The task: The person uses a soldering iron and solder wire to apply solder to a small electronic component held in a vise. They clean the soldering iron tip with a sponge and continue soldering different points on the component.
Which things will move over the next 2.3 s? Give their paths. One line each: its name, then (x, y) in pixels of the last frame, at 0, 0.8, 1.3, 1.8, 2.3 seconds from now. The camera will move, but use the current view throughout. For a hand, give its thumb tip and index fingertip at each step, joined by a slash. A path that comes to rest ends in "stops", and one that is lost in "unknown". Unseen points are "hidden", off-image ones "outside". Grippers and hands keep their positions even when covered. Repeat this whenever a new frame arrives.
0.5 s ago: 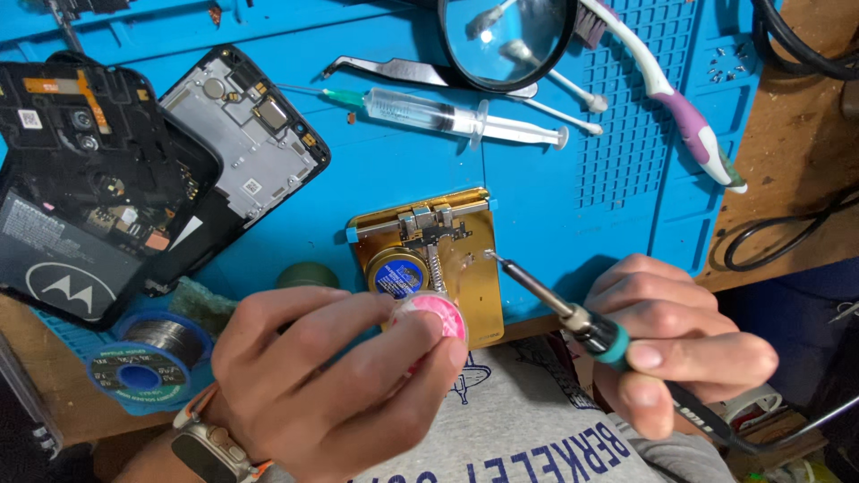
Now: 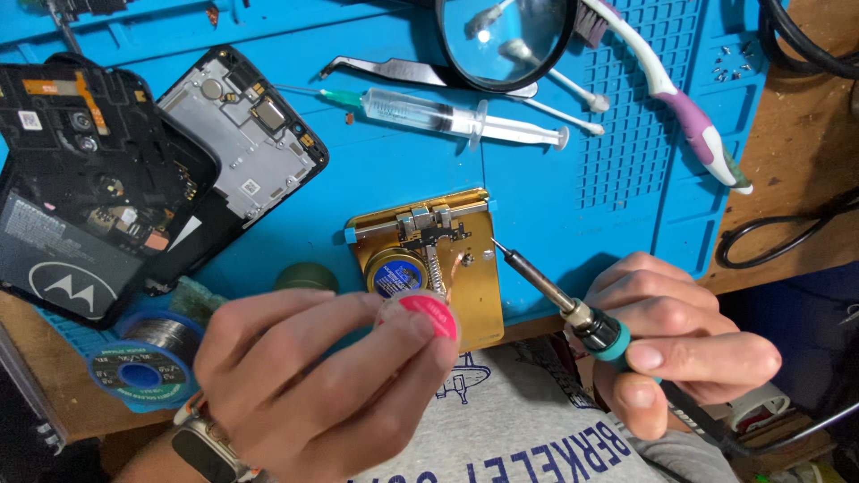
soldering iron with teal grip: (595, 330) (642, 321) (642, 320) (593, 333) (577, 332)
pink desoldering wick spool: (420, 326) (428, 355) (333, 275) (337, 266) (397, 289)
left hand: (457, 347)/(453, 353) (471, 407)/(454, 393) (378, 310)/(364, 306) (387, 296)/(372, 288) (433, 306)/(432, 304)
right hand: (639, 379)/(664, 354) (609, 342)/(694, 344) (630, 359)/(707, 340) (609, 376)/(657, 352) (597, 372)/(633, 348)

